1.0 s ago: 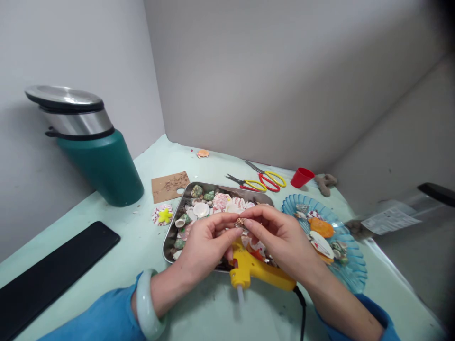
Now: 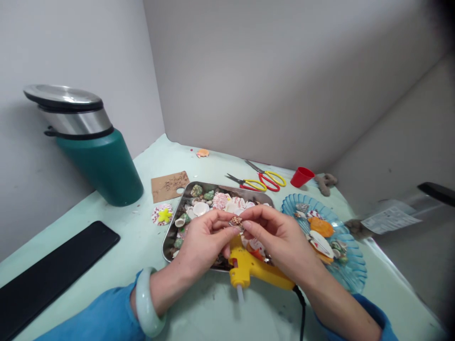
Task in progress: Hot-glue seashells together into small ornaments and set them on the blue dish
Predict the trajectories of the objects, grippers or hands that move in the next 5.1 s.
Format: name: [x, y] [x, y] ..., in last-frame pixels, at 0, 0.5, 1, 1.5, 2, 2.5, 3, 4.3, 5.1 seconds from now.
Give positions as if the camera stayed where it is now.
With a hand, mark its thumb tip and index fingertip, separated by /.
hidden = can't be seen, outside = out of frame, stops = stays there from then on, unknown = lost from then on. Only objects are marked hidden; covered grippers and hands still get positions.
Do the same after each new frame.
yellow hot glue gun: [252, 267] [252, 267] [252, 267] [252, 267] [252, 267] [252, 267] [252, 267] [252, 267] [268, 252]
small white and brown seashell: [233, 223] [235, 222] [234, 217] [234, 216] [235, 215] [236, 216] [237, 218] [234, 214] [230, 214]
left hand: [242, 228]/[237, 224] [245, 229]/[236, 220] [238, 218]/[236, 225] [237, 218]/[235, 223] [235, 214]/[235, 227] [238, 220]/[235, 223] [238, 224]/[233, 225] [232, 214]/[231, 219] [229, 212]/[227, 214]
right hand: [244, 223]/[241, 221] [249, 218]/[245, 220] [252, 222]/[242, 223] [248, 223]/[241, 218] [250, 222]/[243, 218] [249, 223]/[243, 219] [250, 224]/[245, 222] [251, 222]/[243, 220] [280, 266]/[265, 237]

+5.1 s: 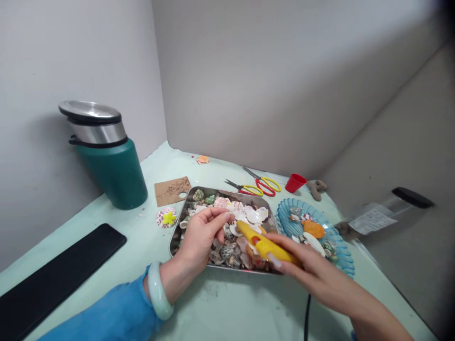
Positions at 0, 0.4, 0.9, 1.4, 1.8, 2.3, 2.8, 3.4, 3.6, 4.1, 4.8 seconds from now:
yellow hot glue gun: [267, 248] [280, 230] [282, 237] [277, 244] [276, 250] [274, 251] [274, 253] [277, 252] [276, 253] [279, 251] [279, 251]
right hand: [277, 262]/[264, 236] [268, 244]/[262, 236] [265, 249]/[262, 243] [263, 248]/[263, 257] [263, 249]/[262, 248] [265, 250]/[263, 245] [268, 252]/[262, 245] [268, 252]/[266, 247] stops

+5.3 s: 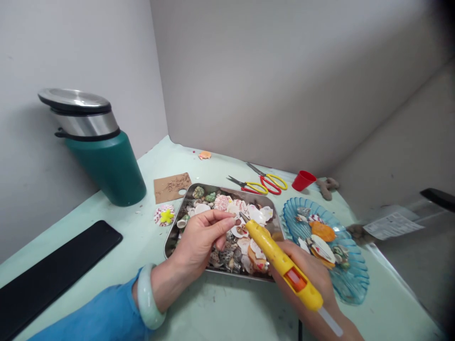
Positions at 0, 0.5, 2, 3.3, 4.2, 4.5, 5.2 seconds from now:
yellow hot glue gun: [282, 262] [279, 267] [280, 267] [282, 262] [283, 261] [278, 253] [251, 267]
small white and brown seashell: [237, 220] [236, 218] [235, 217] [237, 219] [237, 220] [233, 215] [229, 214]
left hand: [236, 219]/[234, 223] [235, 219]/[232, 221] [234, 217]/[233, 219] [236, 218]/[233, 221] [236, 220]/[233, 222] [233, 216]/[232, 219] [229, 214]/[228, 214]
right hand: [272, 261]/[269, 252] [272, 259]/[269, 252] [272, 260]/[266, 252] [273, 260]/[269, 252] [273, 261]/[271, 252] [276, 259]/[270, 251] [260, 288]/[254, 266]

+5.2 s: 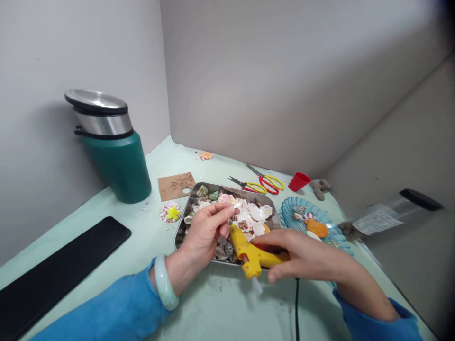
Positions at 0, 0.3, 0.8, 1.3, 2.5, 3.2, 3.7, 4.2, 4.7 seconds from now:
small brown speckled seashell: [243, 225] [243, 225] [246, 225] [254, 215] [245, 210] [247, 226] [248, 219] [249, 214] [250, 208]
left hand: [237, 208]/[234, 209] [237, 209]/[235, 210] [238, 209]/[237, 213] stops
right hand: [265, 274]/[257, 257] [253, 226]/[245, 224] [253, 229]/[249, 227] [259, 216]/[253, 217] [253, 215]/[245, 210] [254, 213]/[249, 205] [251, 228]/[241, 227] [255, 216]/[249, 217] [257, 212]/[254, 212]

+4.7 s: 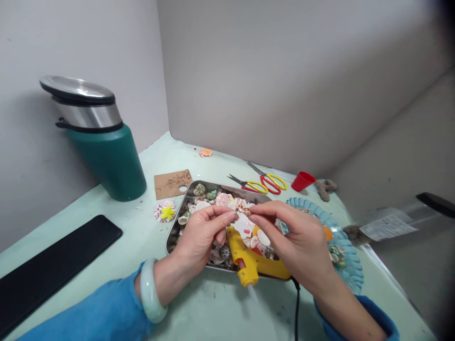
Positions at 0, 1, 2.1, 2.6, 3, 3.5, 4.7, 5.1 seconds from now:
small brown speckled seashell: [248, 211] [239, 215] [240, 214] [240, 214] [241, 212] [246, 216] stops
left hand: [236, 213]/[234, 218] [238, 215]/[235, 221] [238, 217]/[237, 222] [238, 216]/[237, 222] [237, 213]/[238, 224] [237, 216]/[238, 228] [234, 212]/[238, 221] [235, 211]/[238, 224]
right hand: [256, 216]/[252, 216] [249, 221]/[243, 221] [250, 221]/[243, 218] [250, 221]/[243, 219] [247, 222]/[245, 211] [243, 228]/[240, 216] [248, 218]/[248, 221] [249, 218]/[248, 220]

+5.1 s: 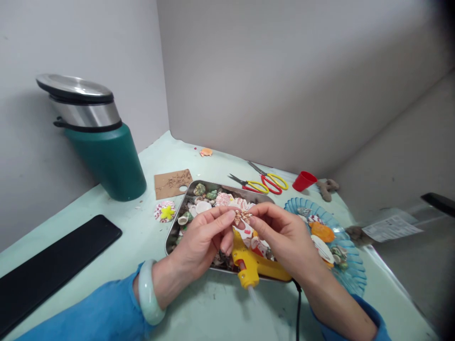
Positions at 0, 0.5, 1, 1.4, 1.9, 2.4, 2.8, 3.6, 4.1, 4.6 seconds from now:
left hand: [235, 212]/[238, 225] [236, 214]/[242, 224] [237, 213]/[238, 229] [236, 215]/[236, 226] [236, 215]/[237, 228] [236, 214]/[236, 226] [237, 214]/[236, 221] [244, 225]/[239, 221] [240, 226]/[240, 220] [240, 224]/[240, 220]
right hand: [249, 219]/[248, 221] [249, 217]/[246, 218] [248, 218]/[247, 221] [246, 217]/[245, 220] [245, 217]/[246, 221] [244, 219]/[243, 223] [254, 211]/[245, 210] [250, 220]/[243, 212] [251, 223]/[243, 215] [250, 223]/[244, 217]

